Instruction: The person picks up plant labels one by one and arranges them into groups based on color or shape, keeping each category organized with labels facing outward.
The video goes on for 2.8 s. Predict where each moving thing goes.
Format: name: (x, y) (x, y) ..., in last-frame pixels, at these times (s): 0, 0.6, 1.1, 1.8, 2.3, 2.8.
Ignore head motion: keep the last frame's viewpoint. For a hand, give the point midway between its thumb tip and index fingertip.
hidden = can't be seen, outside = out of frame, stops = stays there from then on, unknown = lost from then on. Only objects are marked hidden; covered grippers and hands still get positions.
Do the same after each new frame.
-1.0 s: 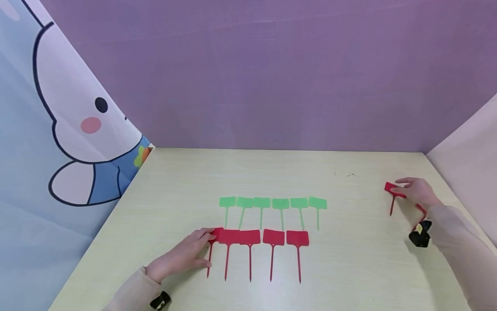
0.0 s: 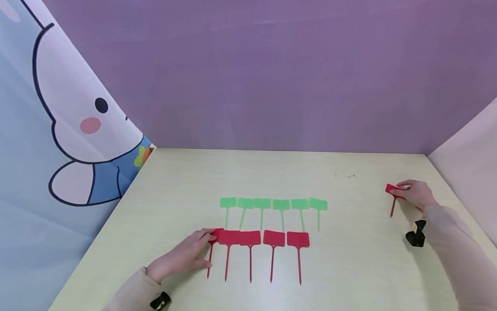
red T-shaped plant label: (395, 194) (395, 194) (395, 194) (391, 194) (379, 194) hidden
right hand: (394, 189) (392, 190) (393, 190) (389, 187) (379, 186) unknown

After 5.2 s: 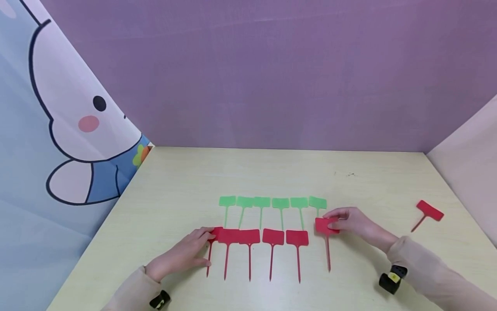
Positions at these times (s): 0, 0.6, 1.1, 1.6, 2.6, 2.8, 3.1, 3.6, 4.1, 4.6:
red T-shaped plant label: (326, 230) (324, 237) (323, 240) stops
right hand: (324, 222) (321, 229) (321, 233) (320, 235) (319, 238) (319, 238) (320, 239) (324, 234) (336, 226) (355, 214)

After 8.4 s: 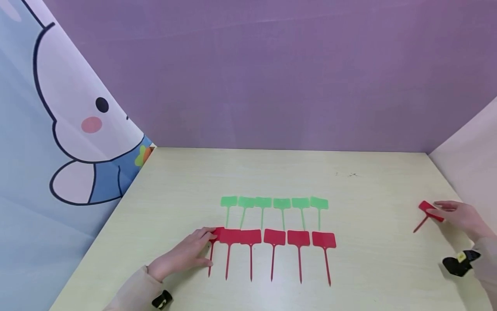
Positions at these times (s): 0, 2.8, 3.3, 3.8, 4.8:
red T-shaped plant label: (429, 213) hidden (412, 211) (394, 211) (374, 218)

